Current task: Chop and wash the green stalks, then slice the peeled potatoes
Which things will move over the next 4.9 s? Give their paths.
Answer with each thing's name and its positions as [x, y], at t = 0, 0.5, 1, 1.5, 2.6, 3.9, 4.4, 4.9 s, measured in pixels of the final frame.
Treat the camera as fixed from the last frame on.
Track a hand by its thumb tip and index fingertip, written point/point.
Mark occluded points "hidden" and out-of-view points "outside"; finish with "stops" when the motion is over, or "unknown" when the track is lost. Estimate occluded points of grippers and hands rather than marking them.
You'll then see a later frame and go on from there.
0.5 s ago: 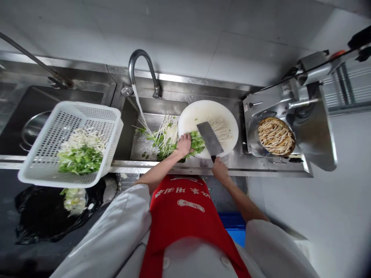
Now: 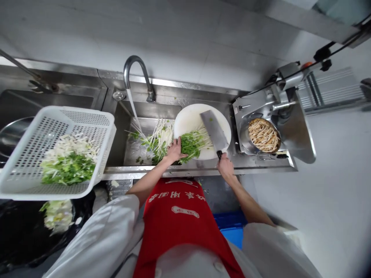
steel cleaver with black handle: [214, 132] [221, 134] [223, 139] hidden [225, 131] [209, 125] [201, 125] [196, 131]
bunch of leafy green stalks: [195, 142] [195, 143] [195, 143] [196, 143] [191, 139] [187, 142] stops
left hand: [190, 154]/[181, 137] [190, 150]/[180, 134] [194, 135]/[186, 126] [195, 128]/[187, 121] [207, 140]/[202, 129] [200, 145]/[193, 130] [197, 146]/[190, 133] [191, 145]/[188, 137]
right hand: [220, 162]/[222, 156] [231, 154]/[230, 150] [231, 158]/[233, 153] unknown

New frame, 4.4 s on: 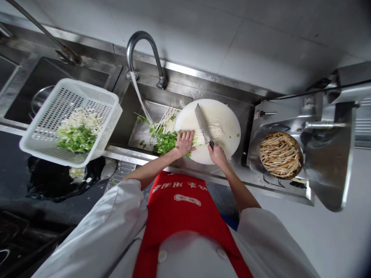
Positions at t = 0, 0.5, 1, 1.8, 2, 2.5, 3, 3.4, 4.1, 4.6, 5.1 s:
steel cleaver with black handle: [203, 126] [196, 131] [199, 142] [198, 139] [192, 128] [186, 133] [199, 134] [187, 131] [179, 132] [200, 131] [190, 133]
bunch of leafy green stalks: [183, 140] [184, 140] [186, 141] [188, 140] [189, 139] [188, 138] [192, 137] [196, 134] [196, 133] [202, 133] [203, 131]
left hand: [193, 147]/[191, 132] [187, 145]/[187, 135] [187, 150]/[182, 134] [186, 150]/[185, 135] [188, 150]/[184, 132] [182, 150]/[180, 137] [188, 144]/[184, 131] [188, 144]/[188, 140] [182, 145]/[183, 141] [183, 137]/[183, 133] [183, 149]/[185, 150]
right hand: [209, 148]/[211, 150] [203, 152]/[206, 155] [209, 163]/[213, 166] [204, 158]/[208, 161] [200, 149]/[203, 152] [195, 156]/[198, 159] [208, 158]/[212, 162] [196, 151]/[200, 154] [190, 153]/[194, 155] [207, 154]/[211, 157] [199, 155]/[204, 157]

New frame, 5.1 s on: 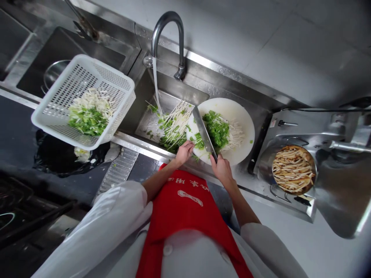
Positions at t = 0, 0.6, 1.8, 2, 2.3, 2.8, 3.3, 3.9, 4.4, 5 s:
steel cleaver with black handle: [203, 132] [212, 134] [196, 135] [203, 133] [218, 133] [210, 135] [191, 133] [247, 149] [234, 146] [216, 148]
left hand: [193, 146]/[196, 148] [197, 140]/[196, 139] [192, 143]/[192, 143] [193, 143]/[194, 141] [197, 141]/[198, 143] unknown
right hand: [210, 156]/[214, 158] [215, 158]/[218, 161] [203, 157]/[206, 160] [209, 158]/[211, 161] [219, 158]/[219, 163] [215, 162]/[216, 165] [203, 153]/[206, 155] [244, 170]/[241, 178] [234, 172]/[233, 176] [222, 175]/[225, 178]

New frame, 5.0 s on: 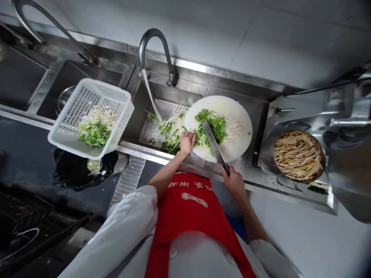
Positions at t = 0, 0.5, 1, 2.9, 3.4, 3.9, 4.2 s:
steel cleaver with black handle: [214, 144] [208, 159] [245, 152] [238, 138] [243, 160] [250, 158] [250, 155]
bunch of leafy green stalks: [215, 128] [215, 128] [215, 131] [215, 132] [215, 132] [216, 135] [213, 136]
left hand: [193, 136]/[195, 137] [190, 140]/[191, 141] [212, 129]/[203, 118] unknown
right hand: [222, 170]/[226, 173] [217, 179]/[220, 181] [247, 178]/[248, 183] [236, 160]/[241, 162] [239, 173]/[235, 178] [246, 175]/[240, 180] [245, 170]/[240, 178]

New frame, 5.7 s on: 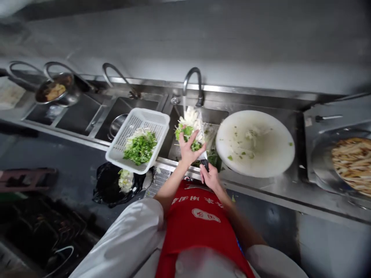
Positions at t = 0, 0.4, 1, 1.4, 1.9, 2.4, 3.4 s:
steel cleaver with black handle: [200, 139] [161, 145] [222, 143] [283, 153] [263, 134] [265, 156] [221, 143]
bunch of leafy green stalks: [190, 130] [142, 143] stops
left hand: [204, 144]/[197, 132] [143, 137]/[137, 134] [142, 131]/[146, 133] [236, 147]/[230, 137] [235, 136]/[231, 129] [244, 128]/[242, 125] [235, 141]/[231, 134]
right hand: [200, 164]/[202, 172] [150, 157]/[157, 160] [222, 169]/[225, 175] [286, 177]/[289, 179] [283, 154]/[282, 153] [286, 176]/[284, 184] [227, 166]/[228, 170]

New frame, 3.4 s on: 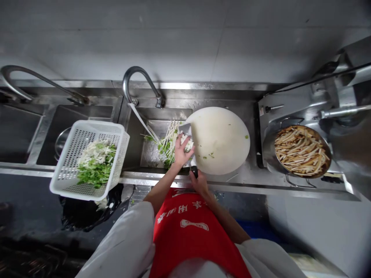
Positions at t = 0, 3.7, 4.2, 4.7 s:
steel cleaver with black handle: [188, 144] [195, 130] stops
left hand: [193, 146]/[190, 138] [175, 149]/[175, 148] [171, 149]/[173, 149] [171, 150]/[173, 150]
right hand: [190, 172]/[191, 176] [174, 145]/[176, 147] [169, 143]/[171, 142] [175, 141]/[179, 139]

